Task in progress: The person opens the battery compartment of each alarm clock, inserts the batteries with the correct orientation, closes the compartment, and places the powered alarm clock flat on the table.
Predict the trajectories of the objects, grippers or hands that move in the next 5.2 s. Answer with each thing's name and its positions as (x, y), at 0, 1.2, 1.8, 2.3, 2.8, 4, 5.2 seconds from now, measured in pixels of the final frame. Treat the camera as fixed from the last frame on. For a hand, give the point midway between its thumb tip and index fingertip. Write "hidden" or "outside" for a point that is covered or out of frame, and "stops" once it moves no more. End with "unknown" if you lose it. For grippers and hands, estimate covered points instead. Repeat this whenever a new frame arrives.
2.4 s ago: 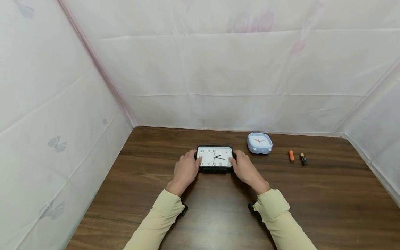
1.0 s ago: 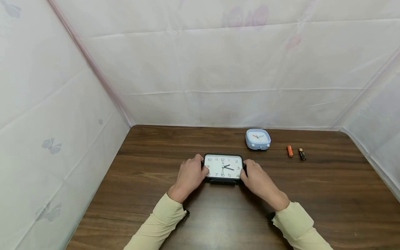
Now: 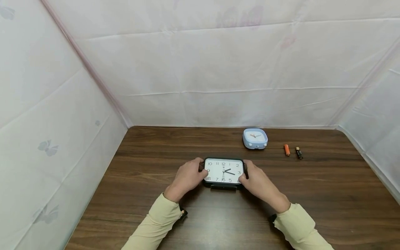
left hand: (198, 167) (200, 172) (198, 172) (199, 172) (202, 171) (205, 164) (213, 162)
right hand: (239, 170) (240, 169) (242, 169) (239, 170) (239, 170) (235, 169) (230, 166)

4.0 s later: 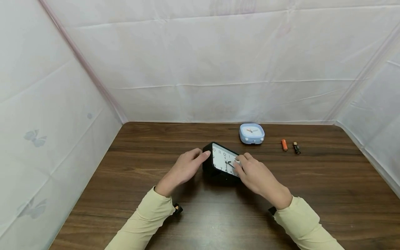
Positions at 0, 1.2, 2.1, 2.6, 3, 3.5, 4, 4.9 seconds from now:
left hand: (199, 158) (207, 155) (206, 156) (211, 159) (212, 160) (213, 160) (214, 160) (208, 167)
right hand: (230, 163) (225, 160) (225, 159) (225, 159) (226, 158) (226, 158) (226, 156) (231, 152)

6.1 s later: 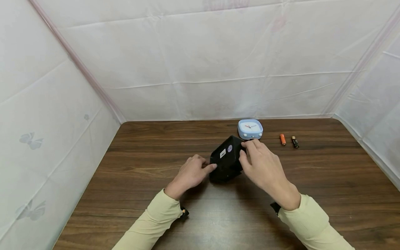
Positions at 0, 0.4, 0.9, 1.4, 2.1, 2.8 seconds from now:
black rectangular alarm clock: (227, 159) (229, 160) (230, 161) (231, 163) (232, 165) (232, 167)
right hand: (237, 148) (238, 149) (243, 152) (247, 156) (252, 162) (252, 164)

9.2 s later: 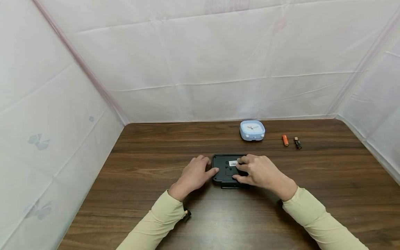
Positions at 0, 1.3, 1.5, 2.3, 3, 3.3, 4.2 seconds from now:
black battery cover: (232, 173) (230, 172) (230, 171) (230, 172) (233, 169) (237, 166) (258, 153)
right hand: (231, 173) (228, 173) (229, 174) (230, 177) (236, 172) (240, 168) (260, 157)

